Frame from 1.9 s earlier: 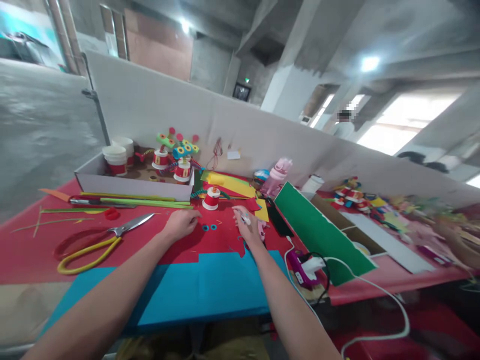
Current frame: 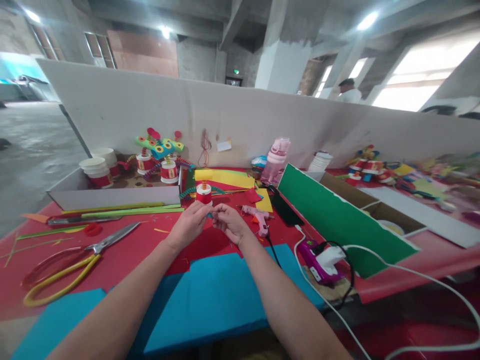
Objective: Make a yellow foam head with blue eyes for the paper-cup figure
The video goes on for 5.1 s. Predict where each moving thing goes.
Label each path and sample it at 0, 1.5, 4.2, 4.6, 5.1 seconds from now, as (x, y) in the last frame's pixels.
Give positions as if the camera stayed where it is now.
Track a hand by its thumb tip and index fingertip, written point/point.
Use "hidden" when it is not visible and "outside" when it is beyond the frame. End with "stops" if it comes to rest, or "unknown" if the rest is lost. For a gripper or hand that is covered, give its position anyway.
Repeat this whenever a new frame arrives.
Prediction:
pink hot glue gun: (258, 216) (260, 205) (225, 198) (228, 196) (248, 203)
blue foam eye with black pupil: (211, 211) hidden (195, 201) stops
left hand: (207, 215)/(215, 211) (202, 212)/(206, 211) (191, 205)/(196, 204) stops
right hand: (212, 213)/(216, 211) (261, 217)/(261, 212) (222, 207)/(223, 206) (224, 205)/(227, 205) (244, 205)/(247, 212)

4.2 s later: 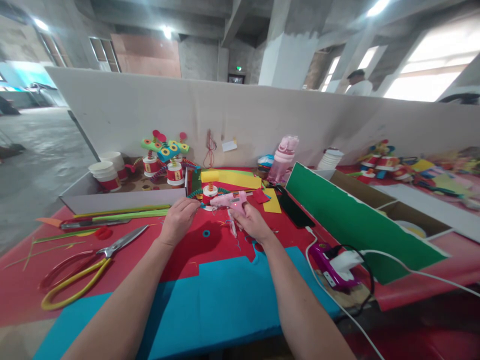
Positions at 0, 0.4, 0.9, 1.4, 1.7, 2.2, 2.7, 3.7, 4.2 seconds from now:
pink hot glue gun: (233, 201) (236, 199) (255, 205) (258, 210) stops
blue foam eye with black pupil: (202, 204) (202, 204) (200, 202) (204, 169) (216, 163) (216, 171) stops
left hand: (198, 208)/(203, 207) (199, 208)/(203, 206) (198, 208)/(202, 206) (201, 171)/(200, 175) (212, 165)/(211, 171) (212, 170)/(210, 176) stops
right hand: (230, 210)/(231, 208) (232, 208)/(235, 208) (252, 207)/(254, 213) (238, 177)/(237, 181) (223, 169)/(219, 174) (217, 171)/(217, 178) stops

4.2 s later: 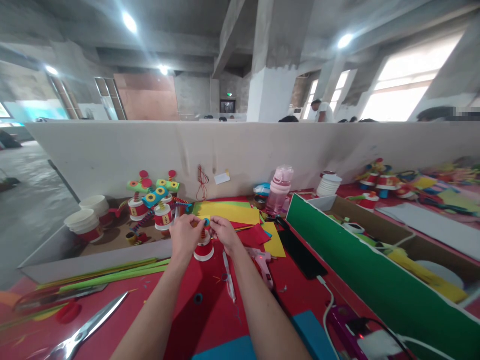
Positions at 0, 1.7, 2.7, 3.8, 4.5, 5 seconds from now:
pink hot glue gun: (260, 259) (260, 259) (260, 259) (257, 258) (262, 258) (229, 279)
blue foam eye with black pupil: (198, 298) (198, 298) (203, 282) (196, 278) stops
left hand: (204, 220)/(201, 225) (189, 283)/(193, 286) (196, 289)/(201, 290) (189, 288)/(195, 288) (185, 285)/(193, 282) (185, 287)/(193, 288)
right hand: (207, 222)/(209, 226) (220, 246)/(222, 249) (205, 292)/(203, 285) (258, 271)/(264, 266) (262, 274)/(263, 273) (229, 295)/(230, 294)

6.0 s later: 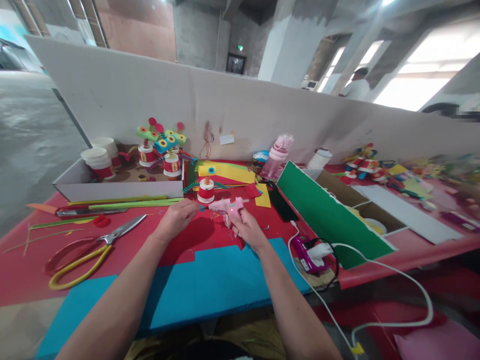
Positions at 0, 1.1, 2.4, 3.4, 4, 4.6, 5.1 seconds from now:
pink hot glue gun: (229, 207) (253, 209) (257, 210) stops
blue foam eye with black pupil: (201, 208) (196, 190) (202, 170) stops
left hand: (196, 211)/(202, 211) (193, 193)/(193, 194) (201, 172)/(199, 174) (200, 172)/(198, 174) (202, 168)/(200, 172) (207, 169)/(204, 172) (207, 167)/(204, 172)
right hand: (230, 214)/(231, 219) (250, 199)/(256, 205) (210, 174)/(210, 173) (210, 174)/(211, 175) (214, 173)/(213, 171) (212, 171)/(213, 173) (216, 168)/(215, 171)

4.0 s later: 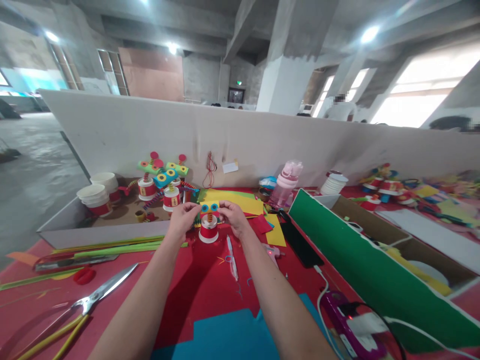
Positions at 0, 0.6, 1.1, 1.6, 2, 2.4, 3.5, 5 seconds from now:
right hand: (217, 210)/(215, 208) (215, 208)/(216, 210) (218, 205)/(218, 207) (212, 251)/(205, 262) (178, 295)/(184, 306) (227, 222)/(228, 221) (226, 224)/(225, 228) (195, 265)/(206, 279)

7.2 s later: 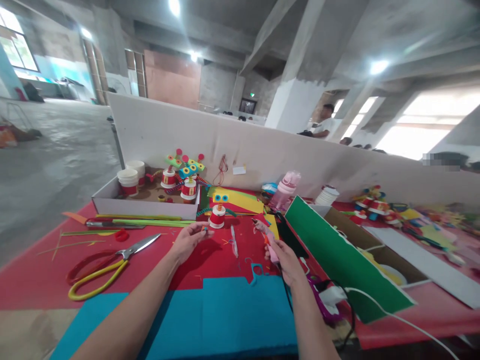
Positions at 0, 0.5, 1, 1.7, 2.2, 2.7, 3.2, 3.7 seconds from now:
pink hot glue gun: (266, 235) (248, 237) (241, 236) (238, 237) (237, 237) (238, 237) (242, 238) (265, 241)
small plain blue foam disc: (205, 230) (208, 236) (208, 231) (209, 233) (209, 233) (209, 233) (207, 232) (197, 222)
left hand: (207, 232)/(208, 224) (208, 235)/(208, 230) (206, 233)/(204, 229) (207, 234)/(205, 230) (207, 234)/(205, 231) (208, 235)/(206, 231) (205, 233)/(204, 228) (196, 224)/(194, 219)
right hand: (270, 240)/(269, 245) (248, 242)/(245, 243) (240, 245)/(237, 246) (237, 246)/(237, 249) (237, 246)/(237, 250) (237, 245)/(238, 249) (240, 246)/(238, 249) (266, 243)/(271, 251)

